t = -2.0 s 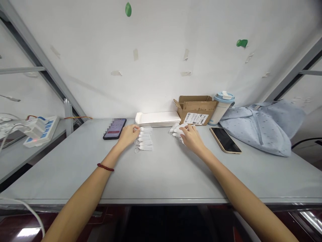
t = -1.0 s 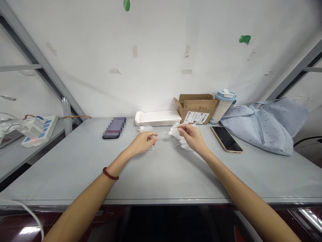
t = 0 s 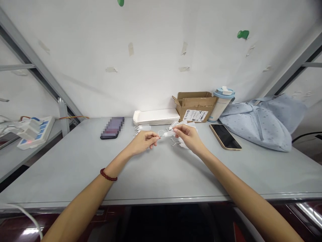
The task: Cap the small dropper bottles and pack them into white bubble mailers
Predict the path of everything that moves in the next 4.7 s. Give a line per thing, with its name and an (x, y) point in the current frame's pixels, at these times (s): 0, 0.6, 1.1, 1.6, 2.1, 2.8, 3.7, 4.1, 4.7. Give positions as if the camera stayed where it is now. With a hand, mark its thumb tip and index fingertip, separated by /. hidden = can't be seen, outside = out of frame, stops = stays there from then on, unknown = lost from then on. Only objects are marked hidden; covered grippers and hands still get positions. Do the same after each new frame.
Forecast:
small clear dropper bottle with white cap: (171, 133) (170, 134) (168, 136) (166, 138) (165, 138) (165, 139) (163, 137) (146, 128) (143, 131)
left hand: (161, 138)/(160, 141) (160, 138)/(160, 142) (161, 139)/(158, 143) (160, 139)/(158, 143) (160, 141)/(157, 144) (160, 141)/(157, 144) (158, 137)/(154, 143) (141, 127)/(137, 131) (141, 130)/(138, 133)
right hand: (174, 129)/(173, 131) (174, 129)/(172, 131) (172, 132)/(171, 134) (171, 134)/(170, 137) (170, 136)/(169, 138) (170, 136)/(169, 138) (168, 137)/(168, 137) (171, 142)/(172, 142) (176, 149)/(175, 142)

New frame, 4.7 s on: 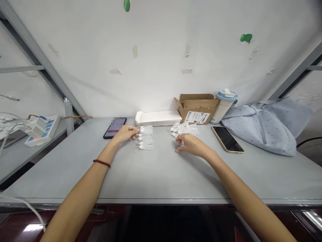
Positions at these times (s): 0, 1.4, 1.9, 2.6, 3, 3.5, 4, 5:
small clear dropper bottle with white cap: hidden (183, 146) (174, 156) (167, 155) (173, 152) (172, 145) stops
left hand: (143, 130)/(140, 134) (145, 127)/(144, 131) (162, 139)/(164, 137) (161, 137)/(161, 140) (162, 136)/(161, 140) (165, 141)/(164, 145) stops
right hand: (177, 150)/(176, 144) (180, 145)/(179, 145) (169, 147)/(168, 148) (168, 145)/(166, 146) (167, 143)/(166, 145) stops

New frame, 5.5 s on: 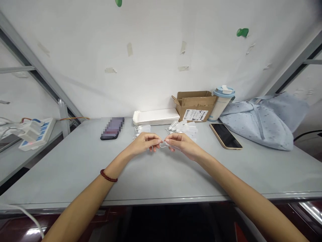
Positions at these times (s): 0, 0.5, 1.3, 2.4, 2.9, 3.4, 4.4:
small clear dropper bottle with white cap: (170, 145) (170, 145) (165, 137) (165, 138) (165, 137) (146, 130) (143, 135)
left hand: (162, 141)/(162, 145) (164, 142)/(163, 147) (157, 133)/(156, 138) (160, 136)/(158, 141) (159, 135)/(157, 140) (139, 127)/(135, 131) (134, 130)/(134, 133)
right hand: (166, 140)/(166, 144) (165, 141)/(165, 144) (166, 138)/(165, 141) (166, 139)/(165, 142) (166, 139)/(165, 140) (176, 133)/(176, 133) (176, 139)/(177, 136)

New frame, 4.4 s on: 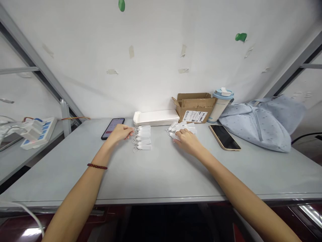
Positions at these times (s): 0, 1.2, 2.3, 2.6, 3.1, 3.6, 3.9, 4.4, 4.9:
small clear dropper bottle with white cap: (176, 136) (169, 135) (170, 134) (169, 135) (168, 136) (166, 139) (166, 140) (167, 139) (170, 136)
left hand: (135, 130)/(134, 133) (161, 141)/(158, 145) (160, 139)/(158, 143) (160, 139)/(158, 144) (160, 138)/(158, 142) (160, 140)/(157, 144) (162, 142)/(158, 146) (162, 141)/(159, 146) (162, 138)/(161, 143)
right hand: (175, 140)/(177, 136) (173, 129)/(172, 135) (174, 128)/(174, 136) (174, 128)/(174, 137) (172, 130)/(171, 136) (169, 134)/(169, 138) (169, 134)/(168, 138) (169, 133)/(169, 140) (173, 129)/(172, 137)

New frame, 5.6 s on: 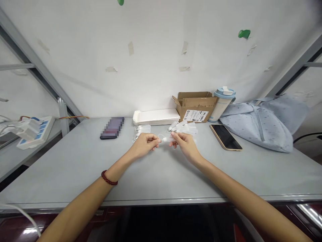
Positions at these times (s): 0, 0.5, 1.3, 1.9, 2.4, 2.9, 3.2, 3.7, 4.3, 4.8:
small clear dropper bottle with white cap: (169, 139) (146, 130) (144, 138) (144, 138) hidden hidden hidden hidden hidden hidden
small clear dropper bottle with white cap: hidden (186, 142) (188, 142) (186, 142) (185, 141) (175, 140) (173, 140) (172, 141) stops
left hand: (163, 140)/(160, 145) (140, 129)/(137, 133) (137, 139)/(133, 143) (142, 134)/(142, 135) (144, 136)/(144, 138) (156, 137)/(157, 136) (161, 140)/(161, 143) (162, 142)/(163, 148) stops
right hand: (171, 132)/(171, 142) (178, 135)/(178, 135) (189, 144)/(186, 139) (187, 145)/(183, 142) (186, 143)/(183, 142) (175, 142)/(172, 141) (172, 141)/(169, 143) stops

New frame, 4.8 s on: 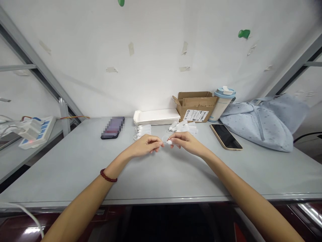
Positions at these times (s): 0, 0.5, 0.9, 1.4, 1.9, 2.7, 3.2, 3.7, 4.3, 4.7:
small clear dropper bottle with white cap: (172, 142) (171, 143) (169, 142) (168, 138) (168, 139) (168, 139) (147, 133) (146, 137) stops
left hand: (163, 143)/(163, 149) (164, 145)/(164, 151) (163, 143)/(163, 149) (160, 137)/(157, 143) (162, 139)/(158, 144) (162, 139)/(158, 145) (142, 131)/(137, 136) (140, 135)/(135, 139) (141, 129)/(138, 135) (144, 130)/(141, 136)
right hand: (172, 140)/(168, 144) (170, 141)/(166, 145) (168, 143)/(166, 144) (169, 139)/(167, 141) (168, 140)/(169, 146) (168, 141)/(167, 144) (180, 131)/(179, 129) (184, 132)/(182, 129) stops

